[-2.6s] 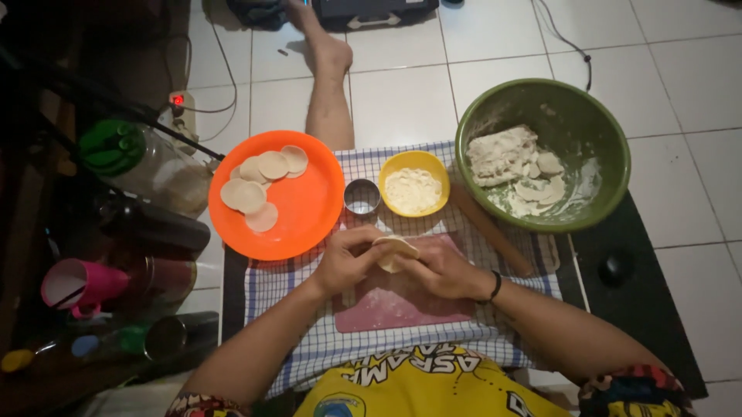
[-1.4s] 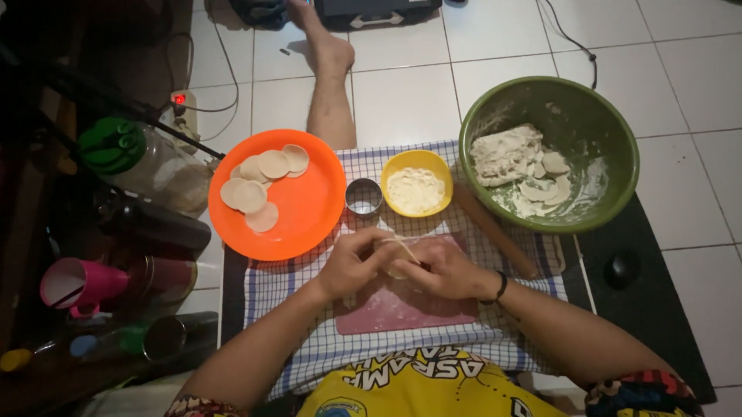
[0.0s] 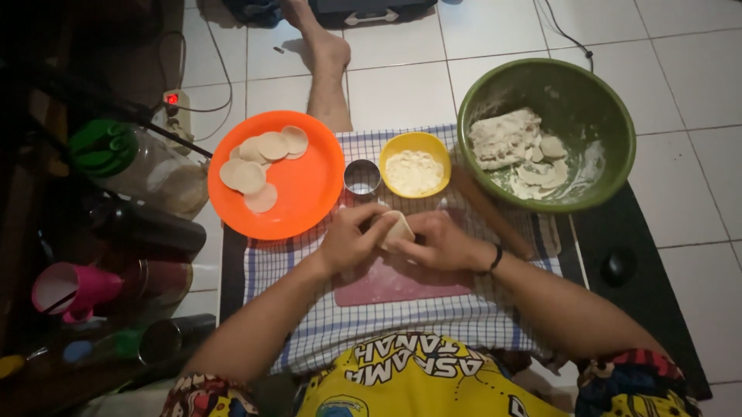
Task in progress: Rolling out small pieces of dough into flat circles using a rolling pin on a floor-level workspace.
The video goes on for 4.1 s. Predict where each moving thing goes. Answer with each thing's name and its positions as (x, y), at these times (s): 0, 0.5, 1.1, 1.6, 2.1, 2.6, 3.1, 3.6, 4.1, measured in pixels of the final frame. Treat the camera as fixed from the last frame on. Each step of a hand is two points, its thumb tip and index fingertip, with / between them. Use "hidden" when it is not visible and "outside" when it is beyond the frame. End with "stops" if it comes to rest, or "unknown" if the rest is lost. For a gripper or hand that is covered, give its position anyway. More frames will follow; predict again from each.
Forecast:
round dough disc: (395, 231) (397, 231) (398, 230) (401, 230) (402, 230) (397, 233) (394, 251) (398, 252) (380, 227)
left hand: (396, 220)/(399, 219) (395, 222)/(399, 222) (397, 221)/(401, 220) (398, 221)/(401, 217) (400, 220)/(406, 220) (392, 233)/(393, 233) (393, 242)/(391, 242) (394, 248)/(392, 245) (371, 220)/(375, 218)
right hand: (392, 247)/(410, 251) (391, 249)/(410, 251) (392, 249)/(410, 251) (394, 249)/(409, 251) (394, 249)/(414, 251) (410, 235)/(408, 234) (413, 215)/(407, 204) (399, 182)/(402, 177) (403, 172)/(398, 170)

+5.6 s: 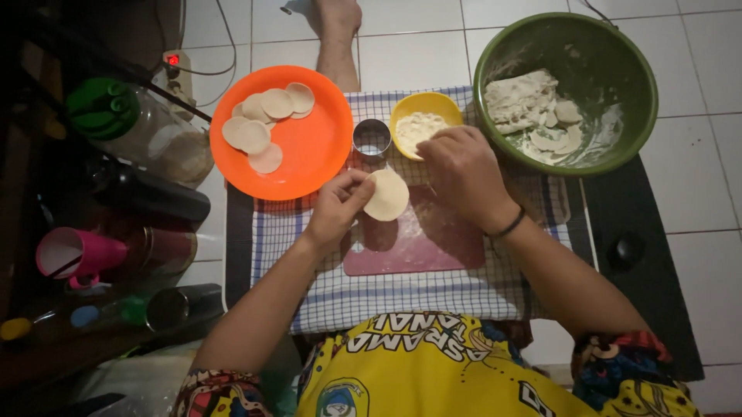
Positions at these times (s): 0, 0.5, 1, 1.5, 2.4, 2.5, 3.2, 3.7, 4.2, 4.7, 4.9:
round dough disc: (385, 195) (385, 189) (385, 190) (396, 203) (419, 223) (426, 225) stops
left hand: (370, 182)/(377, 181) (373, 177)/(380, 178) (380, 179)/(384, 178) (390, 195)/(392, 193) (417, 230)/(418, 201) (421, 241)/(424, 205) (414, 251)/(417, 212) (409, 245)/(407, 208) (397, 218)/(398, 204) (393, 215)/(405, 205) (392, 211)/(406, 199)
right hand: (421, 154)/(419, 151) (410, 274)/(413, 220) (410, 274)/(428, 219) (405, 249)/(419, 209) (437, 195)/(438, 168) (426, 178)/(431, 137) (423, 197)/(408, 140) (422, 198)/(407, 139) (444, 200)/(428, 195) (399, 296)/(393, 229) (399, 296)/(395, 228)

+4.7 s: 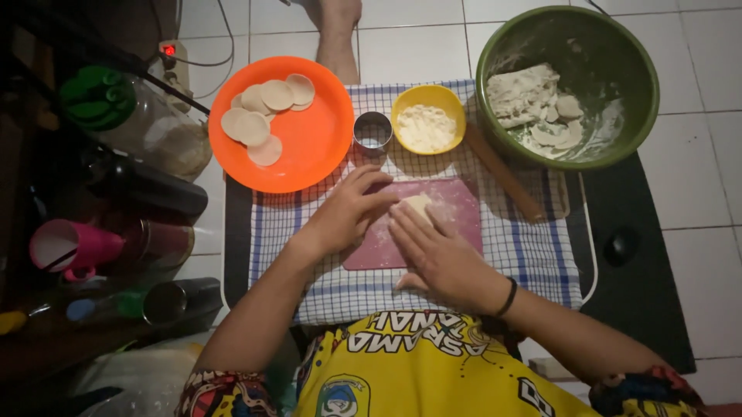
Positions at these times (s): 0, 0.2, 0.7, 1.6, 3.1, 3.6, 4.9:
wooden rolling pin: (504, 174) (504, 174) (504, 174) (504, 174) (498, 175) (520, 191) (409, 217)
left hand: (387, 206)/(400, 197) (387, 203)/(401, 190) (389, 202)/(401, 194) (387, 204)/(403, 192) (425, 258)/(430, 215) (408, 250)/(418, 211) (402, 235)/(389, 194)
right hand: (393, 289)/(388, 222) (393, 290)/(389, 220) (389, 287)/(390, 219) (387, 277)/(390, 216) (509, 212)/(518, 205) (539, 212)/(536, 208) (408, 231)/(428, 185)

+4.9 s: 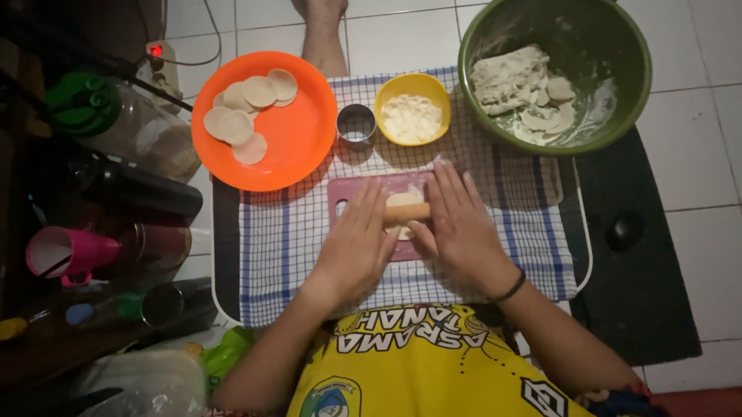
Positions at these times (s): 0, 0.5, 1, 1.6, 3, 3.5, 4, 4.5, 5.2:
wooden rolling pin: (407, 213) (402, 195) (403, 203) (409, 232) (409, 237) (410, 245) (412, 234) stops
left hand: (400, 231)/(387, 188) (402, 196)/(379, 158) (405, 206)/(381, 163) (405, 280)/(386, 229) (389, 258)/(387, 227) (395, 273)/(388, 236) (410, 277)/(402, 219) (379, 293)/(375, 258) (383, 273)/(385, 269)
right hand: (407, 226)/(427, 177) (408, 191)/(432, 166) (409, 199)/(432, 153) (414, 278)/(436, 218) (425, 265)/(430, 225) (425, 286)/(431, 233) (426, 261)/(427, 215) (435, 273)/(430, 243) (429, 281)/(424, 275)

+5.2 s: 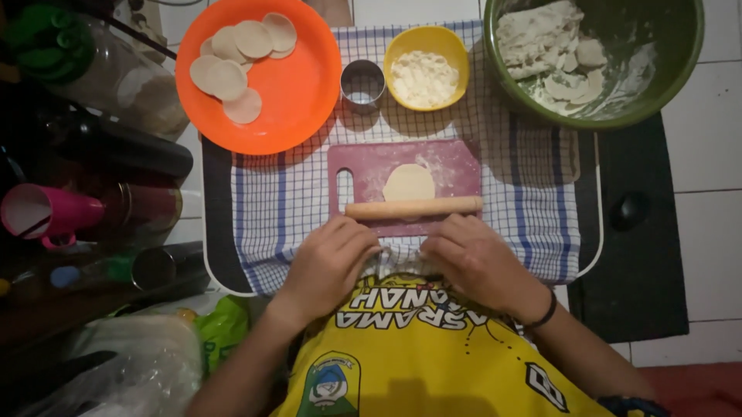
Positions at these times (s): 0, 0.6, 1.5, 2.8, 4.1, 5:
wooden rolling pin: (414, 207) (414, 207) (413, 209) (407, 191) (401, 167) (404, 150)
left hand: (380, 247)/(382, 243) (376, 265)/(371, 268) (355, 251)/(355, 242) (401, 199)/(382, 154) (387, 149)/(367, 137) (396, 173)/(379, 129)
right hand: (426, 256)/(422, 250) (425, 260)/(425, 269) (436, 220)/(433, 195) (409, 191)/(435, 141) (410, 144)/(442, 138) (406, 175)/(431, 126)

